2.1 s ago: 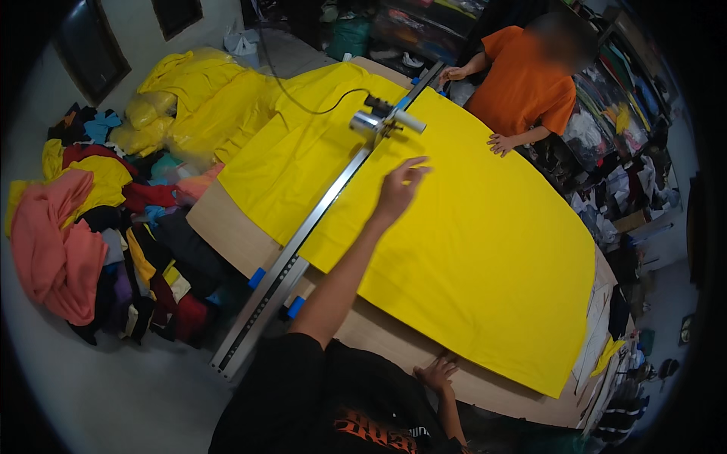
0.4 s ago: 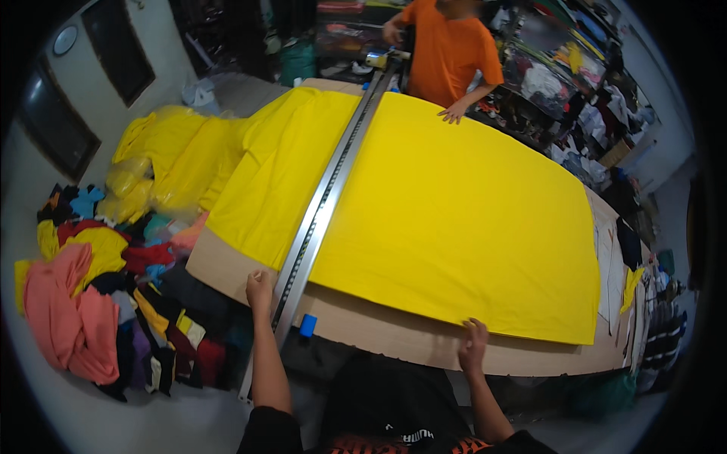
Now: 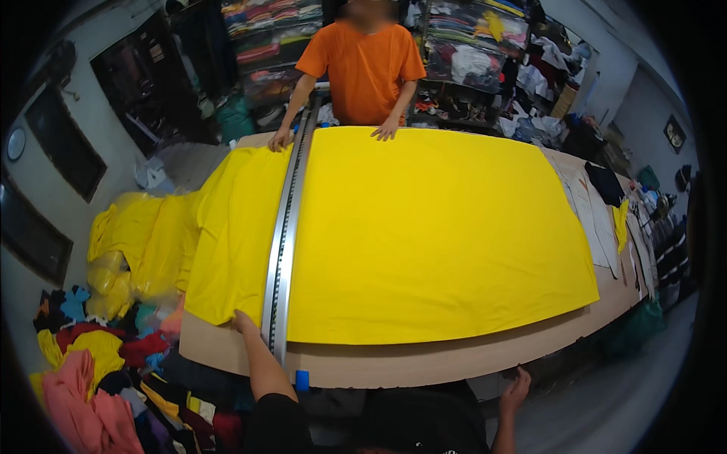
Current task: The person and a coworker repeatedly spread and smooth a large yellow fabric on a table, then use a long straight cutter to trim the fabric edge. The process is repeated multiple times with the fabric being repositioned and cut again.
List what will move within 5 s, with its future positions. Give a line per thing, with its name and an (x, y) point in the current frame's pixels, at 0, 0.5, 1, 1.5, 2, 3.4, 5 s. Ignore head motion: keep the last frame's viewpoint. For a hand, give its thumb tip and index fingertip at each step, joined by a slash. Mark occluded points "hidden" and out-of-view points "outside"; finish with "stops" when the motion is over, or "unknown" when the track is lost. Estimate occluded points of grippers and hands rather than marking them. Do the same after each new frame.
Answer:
large yellow fabric sheet: (233, 233) (367, 235) (496, 208) (574, 207) (608, 218) (577, 233) (573, 232)
left hand: (232, 305)/(235, 307) (504, 313)/(505, 281) (573, 289)/(568, 296) (495, 267)/(490, 266) (464, 284)/(446, 289) (442, 307)/(444, 322) (437, 332)/(436, 340)
right hand: (516, 380)/(520, 366) (541, 318)/(539, 305) (584, 272)/(575, 271) (601, 268)/(592, 268) (604, 275)/(597, 275) (586, 287)/(586, 291) (588, 295)/(589, 291)

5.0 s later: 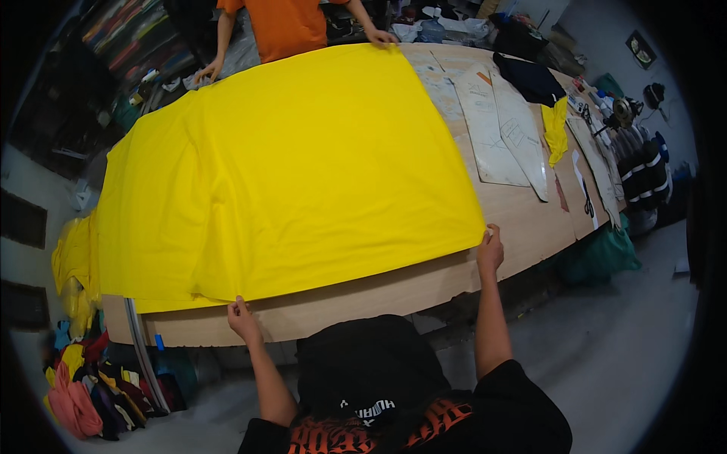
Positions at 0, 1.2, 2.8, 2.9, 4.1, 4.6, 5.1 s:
large yellow fabric sheet: (295, 176) (304, 177) (243, 196) (243, 196) (231, 210) (232, 202) (214, 197)
left hand: (237, 297)/(244, 305) (306, 257)/(292, 240) (128, 287)/(134, 291) (124, 288)/(131, 291) (131, 306)/(139, 306) (135, 305)/(142, 313) (171, 317)/(173, 319)
right hand: (486, 234)/(490, 227) (397, 211)/(401, 188) (271, 296)/(271, 269) (273, 296)/(271, 269) (284, 296)/(272, 270) (285, 297)/(284, 275) (294, 324)/(303, 307)

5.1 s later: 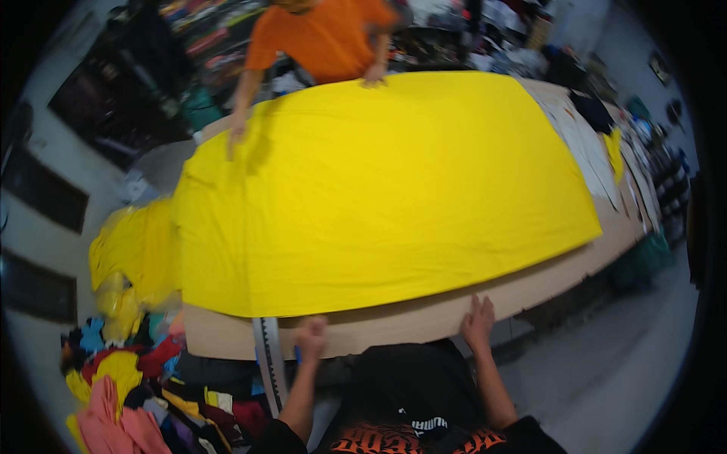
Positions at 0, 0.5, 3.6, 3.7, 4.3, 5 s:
left hand: (321, 321)/(319, 324) (370, 338)/(361, 324) (390, 342)/(367, 314) (390, 342)/(367, 315) (383, 342)/(370, 319) (379, 339)/(374, 321)
right hand: (468, 315)/(477, 297) (436, 317)/(441, 324) (403, 330)/(409, 327) (402, 329)/(407, 326) (394, 330)/(399, 327) (394, 326)/(399, 325)

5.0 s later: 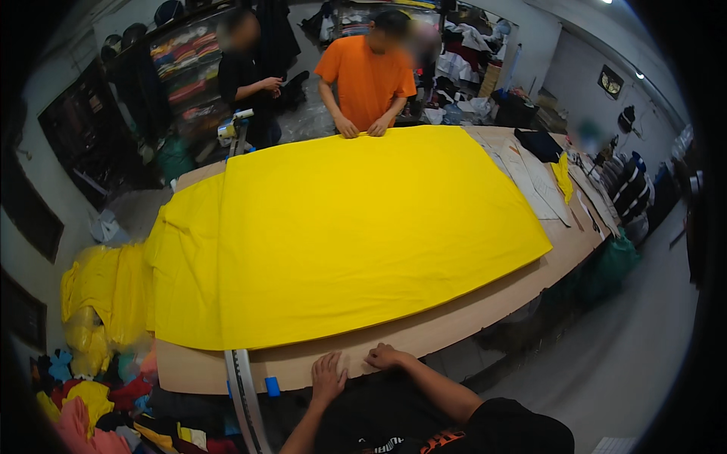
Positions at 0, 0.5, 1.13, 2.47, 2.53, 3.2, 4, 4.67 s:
left hand: (346, 371)/(340, 355) (347, 367)/(339, 350) (351, 364)/(348, 349) (322, 358)/(314, 353) (326, 353)/(315, 352) (333, 368)/(313, 369) unknown
right hand: (360, 359)/(365, 359) (367, 346)/(374, 355) (389, 342)/(394, 353) (470, 325)/(473, 322) (479, 322)/(483, 318) (503, 301)/(518, 296) (498, 297)/(519, 295) (504, 306)/(517, 295)

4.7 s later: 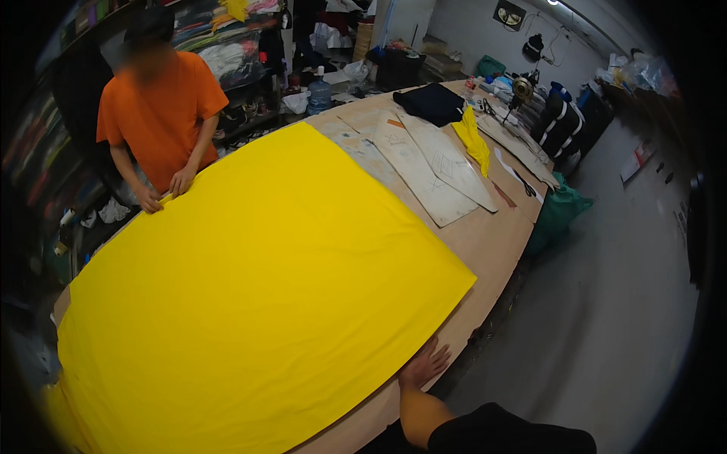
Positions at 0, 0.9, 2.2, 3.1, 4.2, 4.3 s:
right hand: (422, 356)/(438, 339) (417, 350)/(434, 332) (421, 349)/(437, 334) (422, 344)/(443, 331) (427, 365)/(434, 346) (413, 379)/(421, 360)

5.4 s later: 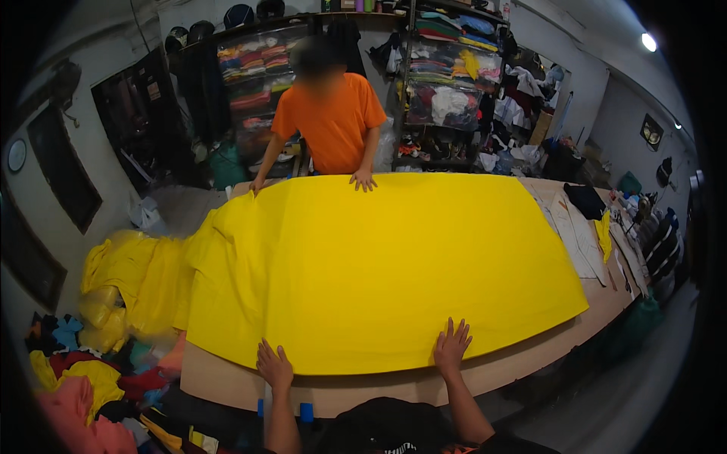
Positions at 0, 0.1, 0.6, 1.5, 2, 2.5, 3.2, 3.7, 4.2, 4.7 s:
electric fabric cutter with long metal handle: (293, 146) (293, 146) (293, 146) (293, 146) (293, 146) (293, 146) (293, 146) (293, 146) (267, 423) (267, 278)
left hand: (280, 348)/(262, 340) (279, 346)/(261, 337) (275, 350)/(260, 345) (351, 386)/(350, 385) (381, 389)/(380, 389) (372, 387)/(373, 389) (360, 395)/(365, 395) (259, 384)/(273, 381) outside/(262, 446) (287, 299)/(297, 304)
right hand: (446, 335)/(455, 320) (442, 336)/(451, 321) (445, 347)/(453, 332) (426, 393)/(439, 374) (396, 397)/(405, 395) (391, 386)/(397, 388) (400, 388)/(399, 396) (403, 382)/(403, 390) stops

